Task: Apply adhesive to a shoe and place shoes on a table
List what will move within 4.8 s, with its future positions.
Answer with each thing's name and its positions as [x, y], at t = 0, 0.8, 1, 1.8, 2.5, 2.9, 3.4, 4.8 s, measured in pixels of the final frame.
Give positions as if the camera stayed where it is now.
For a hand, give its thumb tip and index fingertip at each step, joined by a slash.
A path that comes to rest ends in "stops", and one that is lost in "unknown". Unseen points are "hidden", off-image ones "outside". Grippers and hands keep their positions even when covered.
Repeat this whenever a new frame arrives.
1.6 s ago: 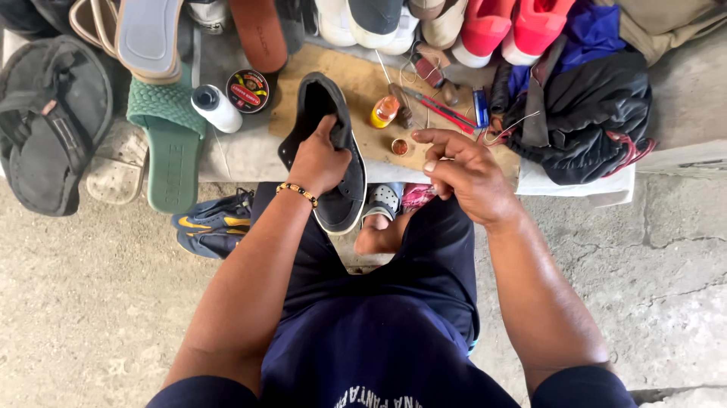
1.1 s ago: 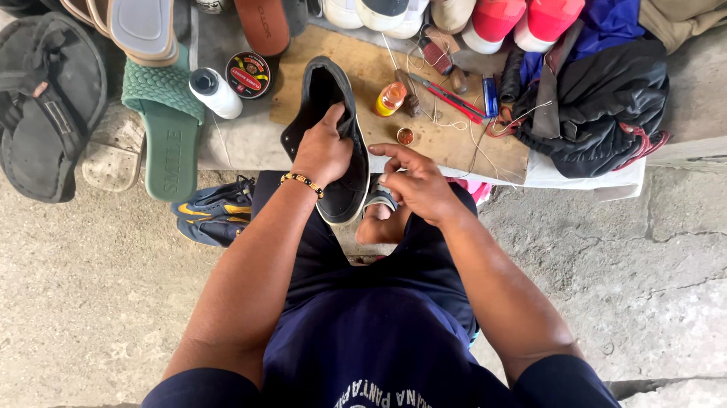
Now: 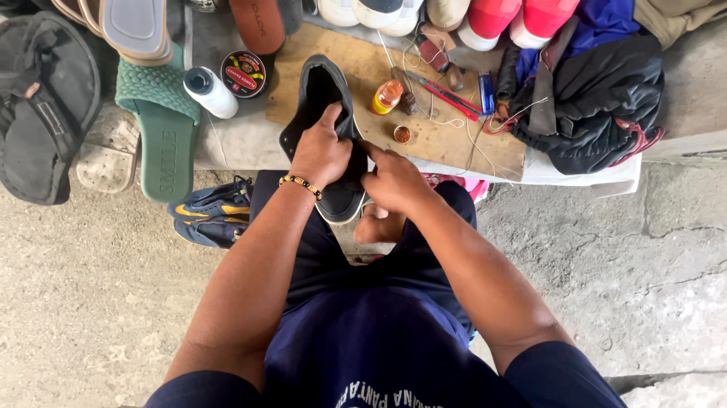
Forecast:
black sneaker with white sole: [327, 139] [329, 139] [329, 138] [328, 138] [326, 136] [326, 121] [327, 112] [361, 209]
left hand: [339, 141]/[344, 108] [340, 138]/[345, 107] [342, 138]/[346, 105] [341, 137]/[346, 108] [340, 136]/[339, 104] [343, 92]/[334, 73] [291, 112]/[309, 92] [330, 185]/[275, 129]
right hand: [365, 175]/[357, 142] [379, 188]/[379, 163] [386, 208]/[372, 174] [375, 160]/[365, 132] [411, 246]/[408, 218] [399, 242]/[394, 217] [391, 243]/[384, 217] [397, 257]/[398, 187]

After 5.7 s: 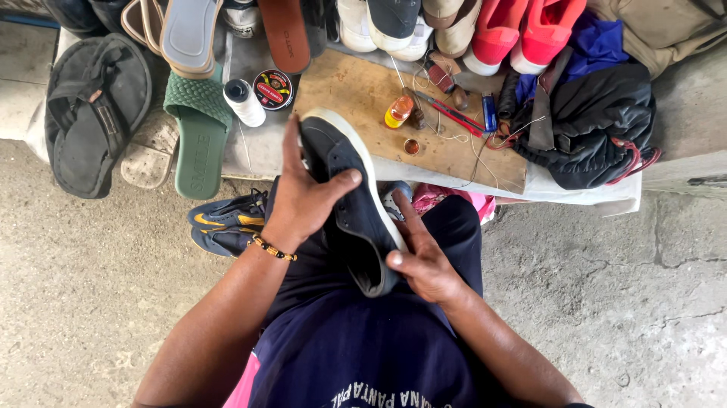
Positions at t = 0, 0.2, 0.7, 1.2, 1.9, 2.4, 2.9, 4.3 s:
black sneaker with white sole: [352, 202] [343, 183] [351, 130] [343, 119] stops
small glue bottle with yellow label: [399, 111] [399, 111] [399, 111] [399, 111] [399, 111] [393, 120] [399, 141] [401, 143]
small metal bottle cap: [411, 146] [411, 146] [411, 146] [411, 146] [411, 146] [433, 152] [453, 138] [430, 137]
left hand: [352, 175]/[292, 118] [343, 143]/[280, 106] [364, 208]/[323, 151] [335, 204]/[314, 150] [408, 167]/[385, 124] [401, 130]/[389, 113] [407, 153]/[399, 131] [410, 154]/[403, 129]
right hand: [391, 260]/[395, 195] [369, 243]/[397, 178] [385, 154]/[390, 143] [398, 213]/[396, 197] [408, 170]/[416, 141] [423, 153]/[430, 146] [446, 150]/[457, 129] [428, 150]/[432, 125]

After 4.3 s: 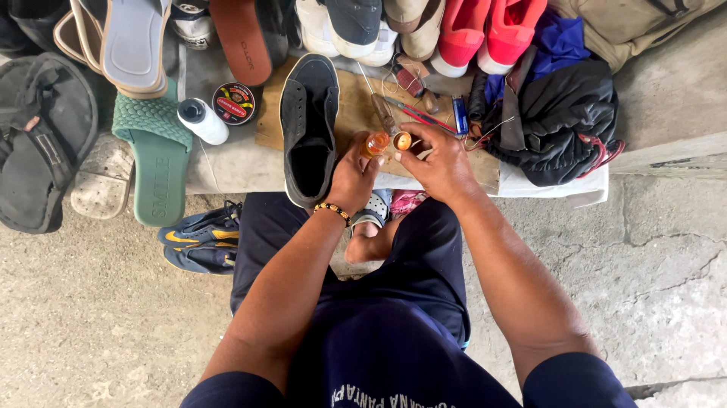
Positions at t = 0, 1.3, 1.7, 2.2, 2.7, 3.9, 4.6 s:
small metal bottle cap: [402, 141] [382, 139] stops
right hand: [402, 153]/[404, 126] [388, 154]/[379, 128] [386, 149]/[378, 136] [362, 136]/[393, 142] [386, 154]/[374, 131] [377, 150]/[385, 131] [397, 176]/[403, 142]

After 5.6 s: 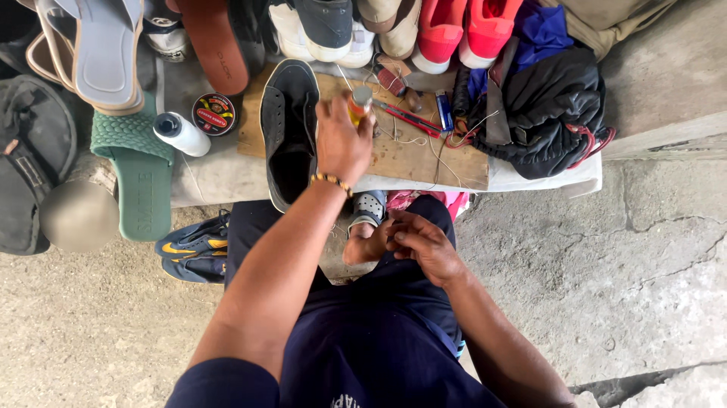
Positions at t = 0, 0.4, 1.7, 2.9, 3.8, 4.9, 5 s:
small glue bottle with yellow label: [358, 107] [365, 78] stops
small metal bottle cap: [362, 95] [368, 67] stops
wooden-handled awl: [375, 127] [375, 127] [373, 109] [360, 105] stops
left hand: [370, 119]/[352, 95] [367, 88]/[359, 79] [369, 125]/[358, 107] [297, 212]/[299, 203] [299, 130]/[273, 102] [328, 183]/[304, 139] [333, 166]/[297, 120]
right hand: [396, 235]/[392, 214] [407, 238]/[401, 217] [399, 237]/[394, 215] [360, 226]/[348, 196] [353, 177]/[356, 158] [332, 124]/[328, 106] [344, 137]/[339, 115]

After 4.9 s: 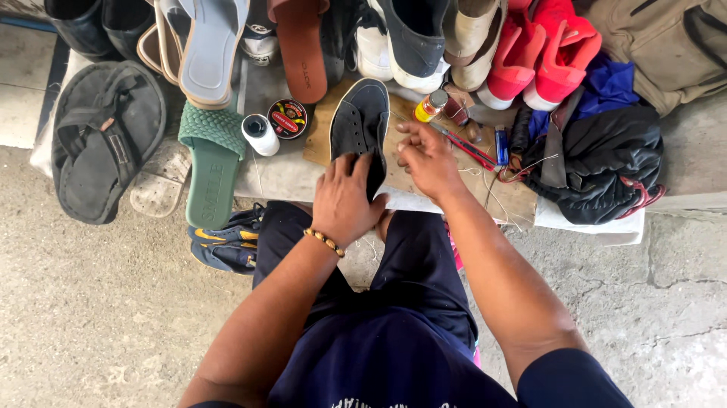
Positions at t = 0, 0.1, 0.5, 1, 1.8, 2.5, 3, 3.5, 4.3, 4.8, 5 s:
left hand: [385, 202]/[369, 156] [395, 187]/[367, 138] [380, 134]/[360, 91] [361, 132]/[359, 93] [360, 131]/[359, 91] [363, 134]/[359, 91] [365, 134]/[359, 91] [381, 131]/[359, 99] [357, 160]/[358, 149] [362, 127]/[362, 120] [355, 116]/[355, 118]
right hand: [399, 147]/[398, 129] [406, 160]/[405, 139] [408, 172]/[407, 151] [392, 157]/[390, 133] [392, 173]/[393, 164] [389, 163]/[390, 130] [392, 172]/[390, 145] [405, 205]/[402, 187] [408, 223]/[405, 210] stops

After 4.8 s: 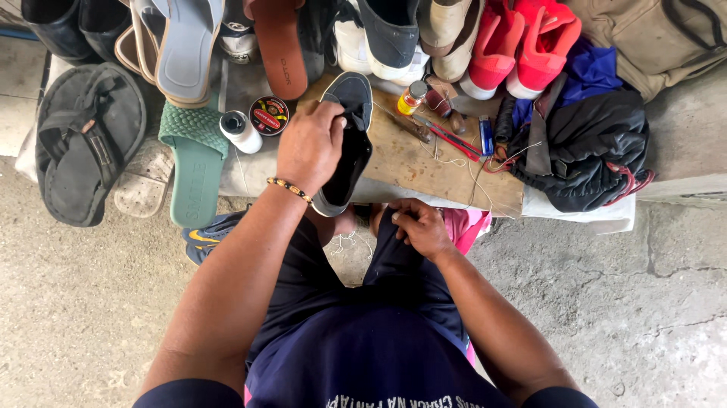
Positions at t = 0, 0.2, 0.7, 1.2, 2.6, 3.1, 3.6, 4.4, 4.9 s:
black sneaker with white sole: [344, 143] [342, 143] [342, 144] [344, 142] [351, 165] [379, 186] [406, 189] [408, 198] [397, 194]
left hand: [341, 120]/[341, 113] [332, 108]/[332, 111] [330, 148]/[337, 132] [340, 131]/[335, 109] [354, 177]/[353, 160] [402, 214]/[394, 202] [390, 192]/[413, 166] [405, 208]/[423, 194] [379, 208]/[391, 188]
right hand: [396, 216]/[392, 206] [396, 216]/[391, 205] [396, 216]/[392, 206] [395, 216]/[391, 205] [399, 222]/[393, 199] [410, 228]/[406, 198] [457, 217]/[419, 223] [465, 220]/[418, 232] [454, 224]/[427, 222]

